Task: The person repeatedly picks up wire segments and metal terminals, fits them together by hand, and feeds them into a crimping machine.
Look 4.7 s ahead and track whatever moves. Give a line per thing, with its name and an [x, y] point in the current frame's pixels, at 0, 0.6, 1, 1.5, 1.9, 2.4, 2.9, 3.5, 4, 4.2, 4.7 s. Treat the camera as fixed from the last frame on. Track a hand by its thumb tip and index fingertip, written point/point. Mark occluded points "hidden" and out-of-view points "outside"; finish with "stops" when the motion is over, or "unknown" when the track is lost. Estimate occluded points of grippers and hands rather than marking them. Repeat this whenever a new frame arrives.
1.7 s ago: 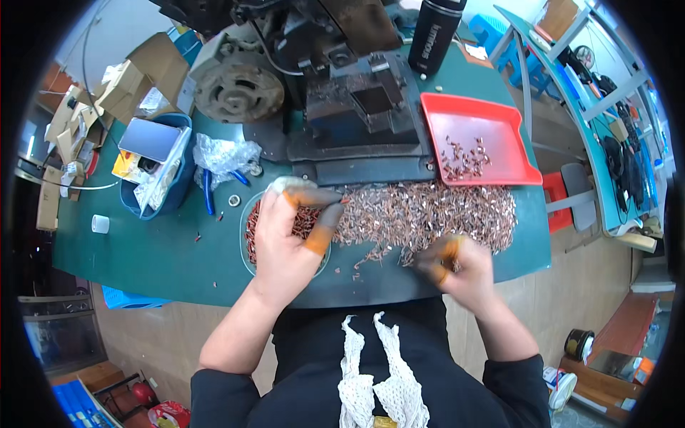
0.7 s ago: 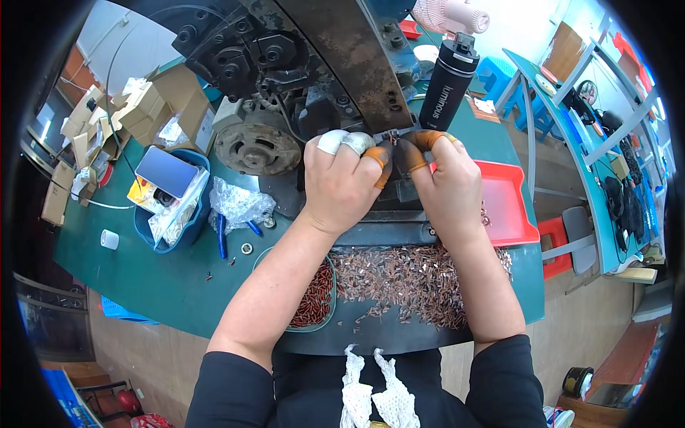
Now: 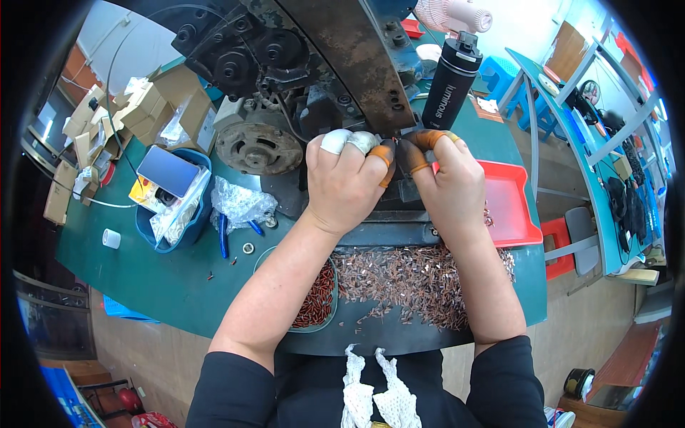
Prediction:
small red cylindrical component: hidden hidden hidden hidden [310, 270] [331, 285] [353, 301] [331, 301] [334, 303] [348, 302] [383, 203]
left hand: [387, 159]/[383, 154] [326, 263]/[320, 243] [308, 274]/[303, 268] [307, 278]/[302, 269] [304, 281]/[302, 271] [336, 293]/[333, 277] [349, 307]/[344, 298] [330, 308]/[322, 297] [334, 312]/[326, 300] [344, 311]/[338, 299] [369, 215]/[366, 207]
right hand: [410, 152]/[420, 145] [472, 209]/[475, 201] [434, 261]/[439, 247] [357, 288]/[356, 275] [337, 285]/[337, 275] [346, 281]/[346, 281] [411, 325]/[413, 315] [407, 332]/[409, 321] [389, 360]/[392, 343] [389, 360]/[393, 353] [415, 165]/[414, 162]

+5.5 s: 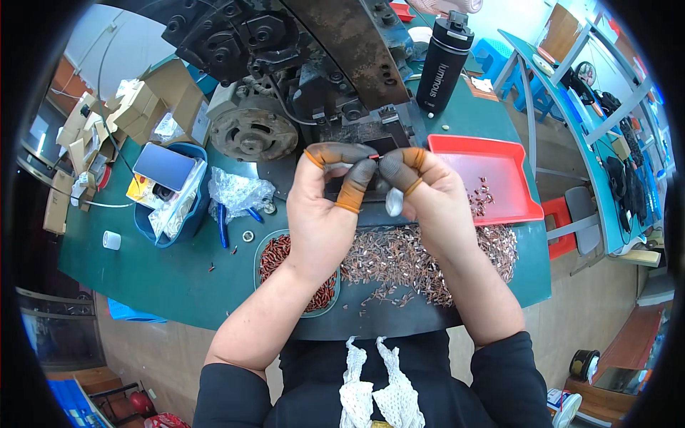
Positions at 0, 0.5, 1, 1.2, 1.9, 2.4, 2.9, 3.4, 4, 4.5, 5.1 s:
small red cylindrical component: [374, 156] [375, 178] [369, 164] [372, 160] [389, 121] [391, 118] [390, 116] hidden hidden hidden hidden
small copper terminal: [381, 157] [383, 186] [375, 164] [378, 164] [390, 115] [392, 114] [392, 111] hidden hidden hidden hidden
left hand: [369, 169]/[358, 156] [371, 191]/[359, 178] [365, 174]/[356, 162] [367, 171]/[359, 162] [376, 145]/[372, 140] [379, 141]/[375, 140] [381, 139]/[376, 140] [351, 211]/[348, 191] [308, 258]/[307, 247] [309, 267]/[314, 250] [347, 299]/[340, 285]
right hand: [388, 161]/[382, 160] [386, 197]/[388, 186] [377, 189]/[385, 173] [381, 181]/[385, 171] [398, 118]/[404, 121] [398, 121]/[406, 122] [397, 120]/[403, 122] [434, 169]/[438, 165] [387, 254]/[388, 239] [326, 265]/[325, 256] [412, 312]/[411, 302]

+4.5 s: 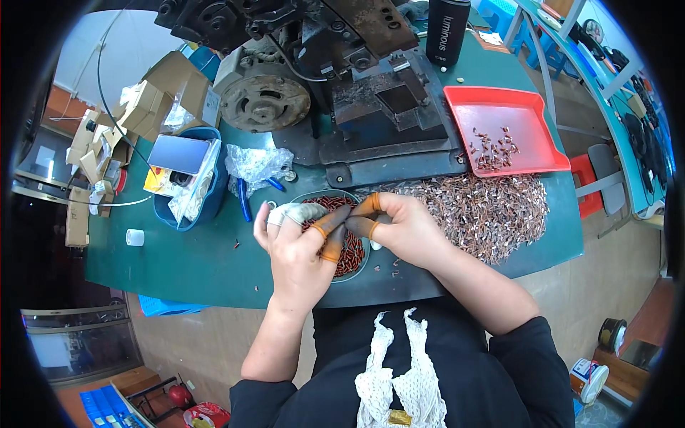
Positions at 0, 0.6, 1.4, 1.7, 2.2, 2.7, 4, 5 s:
small red cylindrical component: hidden [377, 249] [382, 241] [397, 180] [400, 72] [401, 70] hidden hidden
left hand: [335, 230]/[339, 211] [376, 259]/[368, 245] [381, 250]/[373, 238] [386, 194]/[380, 182] [389, 97]/[386, 89] [390, 96]/[390, 83] [344, 227]/[335, 215] [355, 249]/[351, 225]
right hand: [353, 226]/[351, 217] [445, 271]/[443, 260] [449, 262]/[456, 251] [451, 170]/[460, 160] [416, 82]/[426, 68] [419, 85]/[427, 71] [482, 163]/[485, 152] [360, 236]/[363, 240]

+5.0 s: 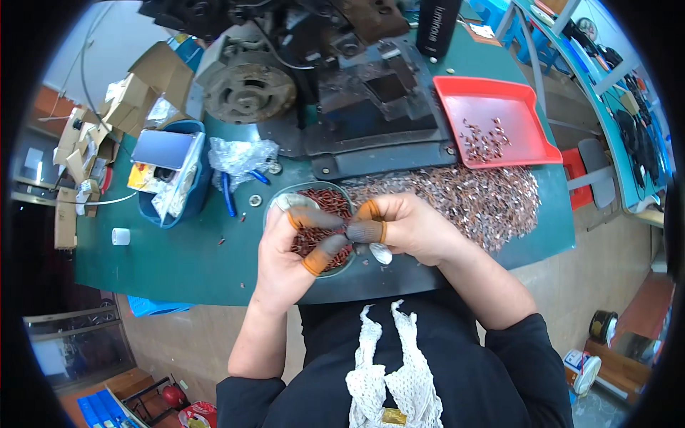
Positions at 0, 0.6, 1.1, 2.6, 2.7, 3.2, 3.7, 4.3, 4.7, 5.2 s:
small red cylindrical component: [345, 228] [368, 245] [364, 245] [386, 69] [384, 64] [390, 58] [389, 56] hidden hidden hidden
left hand: [342, 243]/[337, 217] [373, 250]/[361, 238] [365, 253]/[354, 240] [376, 92]/[367, 78] [378, 83]/[369, 73] [384, 81]/[374, 70] [383, 77]/[375, 68] [321, 218]/[311, 198] [327, 216]/[317, 202] [334, 211]/[326, 202]
right hand: [347, 228]/[350, 232] [435, 261]/[436, 252] [441, 271]/[441, 257] [406, 63]/[408, 65] [402, 61]/[405, 62] [400, 59]/[406, 59] [401, 59]/[407, 60] [484, 126]/[492, 127] unknown

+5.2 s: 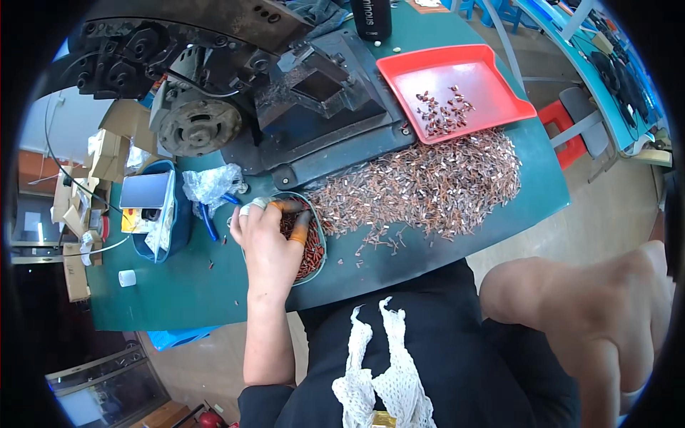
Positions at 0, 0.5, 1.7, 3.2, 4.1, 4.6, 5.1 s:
small red cylindrical component: hidden hidden [309, 244] [306, 57] stops
left hand: [302, 217]/[293, 210] [280, 229]/[275, 222] [314, 249]/[301, 239] [311, 82]/[299, 78] [313, 81]/[299, 76] [301, 94]/[287, 90] [291, 221]/[284, 211]
right hand: [588, 211]/[566, 248] [471, 245]/[474, 270] [411, 254]/[403, 238] [318, 50]/[324, 49] [320, 58]/[326, 51] [321, 58]/[322, 53] [318, 72]/[324, 58]

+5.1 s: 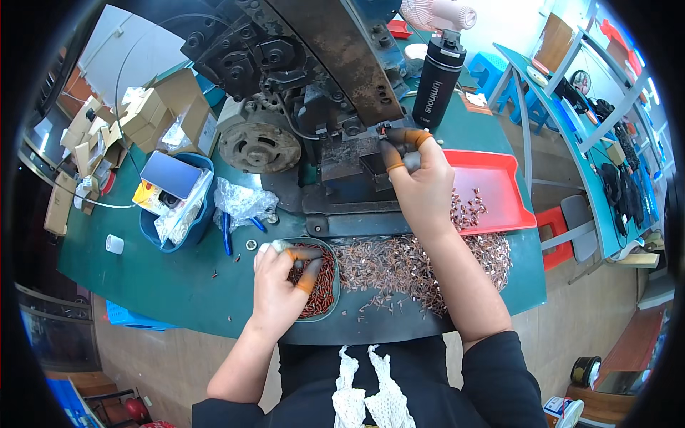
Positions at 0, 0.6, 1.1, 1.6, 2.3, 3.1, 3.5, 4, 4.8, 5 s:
small red cylindrical component: hidden hidden hidden hidden [350, 272] [347, 288] [362, 278] [399, 217] [381, 146] [385, 138]
left hand: [315, 266]/[313, 256] [318, 275]/[311, 259] [302, 275]/[298, 267] [294, 278]/[290, 270] [343, 280]/[339, 268] [344, 297]/[337, 286] [358, 284]/[351, 273] [391, 225]/[388, 214] [364, 165]/[363, 153] [369, 160]/[368, 155]
right hand: [386, 150]/[395, 139] [435, 195]/[439, 175] [345, 273]/[342, 258] [307, 265]/[311, 260] [372, 269]/[368, 265] [403, 317]/[405, 310] [407, 294]/[412, 286] [396, 236]/[399, 227] [406, 140]/[401, 139] [400, 136]/[395, 134]

